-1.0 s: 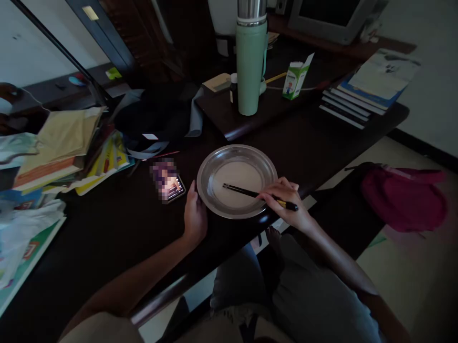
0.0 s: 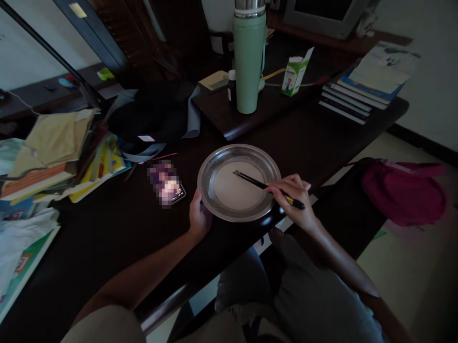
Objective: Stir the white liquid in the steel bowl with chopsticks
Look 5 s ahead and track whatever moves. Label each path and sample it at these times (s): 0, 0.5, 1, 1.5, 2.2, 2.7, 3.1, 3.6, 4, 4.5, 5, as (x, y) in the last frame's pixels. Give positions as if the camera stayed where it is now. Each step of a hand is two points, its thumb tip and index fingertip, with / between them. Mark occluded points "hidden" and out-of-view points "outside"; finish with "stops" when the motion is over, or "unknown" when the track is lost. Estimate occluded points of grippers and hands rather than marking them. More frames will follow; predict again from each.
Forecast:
pair of black chopsticks: (268, 189) (279, 201) (285, 192) (270, 197) (289, 204) (274, 189) (296, 203) (266, 196) (284, 190) (279, 201) (280, 190)
right hand: (271, 187)/(263, 193) (280, 196)/(273, 206) (286, 188)/(277, 195) (272, 193)/(265, 201) (288, 195)/(281, 207) (276, 187)/(268, 193) (294, 194)/(287, 206) (268, 193)/(260, 200) (286, 186)/(277, 193) (280, 194)/(273, 205) (283, 186)/(274, 192)

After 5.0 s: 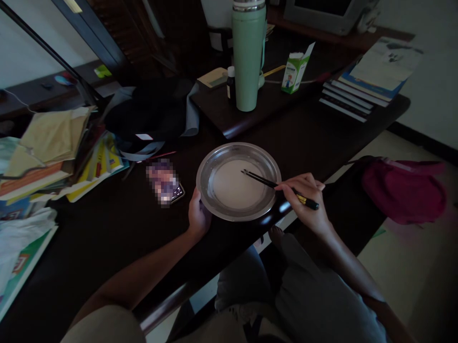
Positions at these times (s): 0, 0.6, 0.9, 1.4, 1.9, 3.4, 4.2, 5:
pair of black chopsticks: (280, 189) (271, 197) (279, 189) (286, 203) (288, 191) (269, 189) (269, 195) (283, 203)
right hand: (282, 185)/(273, 191) (273, 192)/(265, 201) (279, 186)/(271, 192) (285, 196)/(278, 208) (289, 184)/(281, 194) (270, 187)/(263, 193) (271, 192)/(265, 201) (282, 195)/(277, 207)

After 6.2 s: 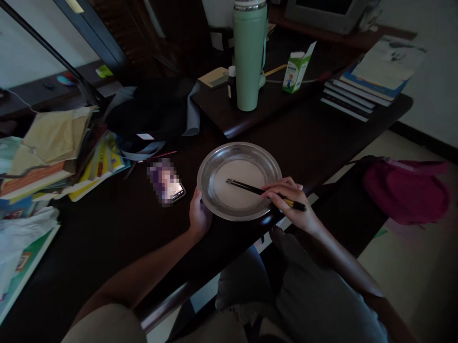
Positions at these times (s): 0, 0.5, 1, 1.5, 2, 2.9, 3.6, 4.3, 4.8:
pair of black chopsticks: (266, 193) (295, 202) (271, 189) (277, 203) (281, 187) (271, 190) (285, 201) (297, 193) (269, 195)
right hand: (266, 192)/(260, 199) (292, 194)/(288, 202) (271, 187)/(270, 193) (280, 195)/(276, 204) (280, 184)/(278, 191) (272, 187)/(270, 194) (285, 192)/(283, 203) (296, 184)/(292, 196) (270, 189)/(268, 198)

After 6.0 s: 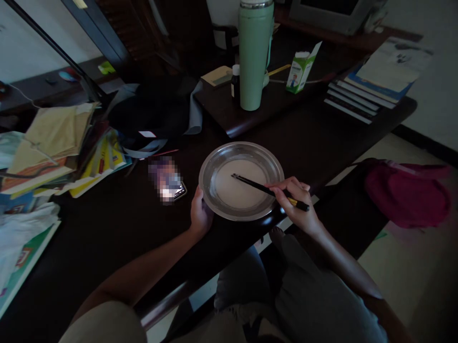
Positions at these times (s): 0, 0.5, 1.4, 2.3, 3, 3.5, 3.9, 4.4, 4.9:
pair of black chopsticks: (270, 191) (289, 203) (300, 201) (295, 194) (274, 188) (289, 203) (270, 191) (300, 203) (269, 193)
right hand: (272, 188)/(270, 194) (293, 189)/(286, 203) (303, 187)/(292, 200) (299, 184)/(290, 194) (276, 184)/(271, 190) (289, 194)/(285, 205) (272, 186)/(268, 193) (298, 192)/(292, 202) (271, 188)/(270, 197)

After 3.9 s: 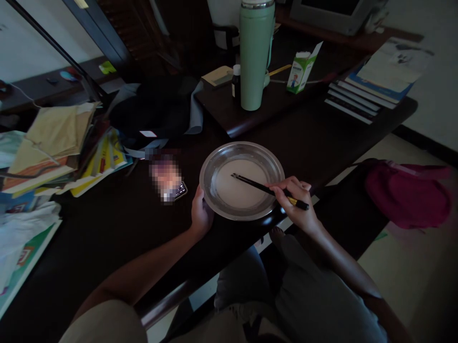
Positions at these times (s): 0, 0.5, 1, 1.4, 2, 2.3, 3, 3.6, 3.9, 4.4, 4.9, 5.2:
pair of black chopsticks: (270, 191) (300, 203) (269, 193) (294, 194) (272, 200) (268, 191) (283, 202) (284, 189) (297, 201) (268, 192) (298, 199) (288, 206)
right hand: (272, 186)/(268, 192) (299, 192)/(292, 202) (271, 187)/(270, 197) (293, 187)/(290, 196) (274, 193)/(269, 201) (270, 186)/(268, 194) (283, 194)/(279, 203) (286, 183)/(282, 191) (297, 191)/(291, 200) (270, 189)/(267, 196) (296, 192)/(291, 200) (286, 198)/(281, 205)

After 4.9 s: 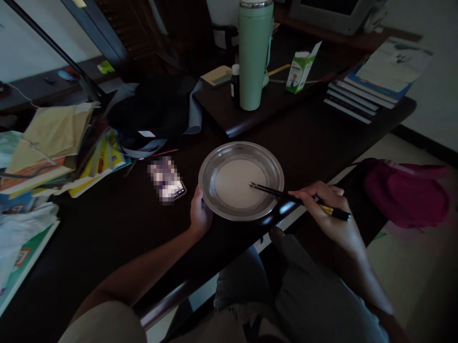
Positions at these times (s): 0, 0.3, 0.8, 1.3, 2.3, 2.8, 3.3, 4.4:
pair of black chopsticks: (301, 200) (290, 207) (275, 190) (301, 209) (297, 201) (268, 195) (295, 196) (277, 189)
right hand: (299, 192)/(293, 201) (288, 199)/(283, 206) (276, 186)/(272, 193) (298, 198)/(293, 210) (295, 192)/(289, 201) (269, 191)/(266, 198) (296, 188)/(290, 197) (279, 185)/(276, 193)

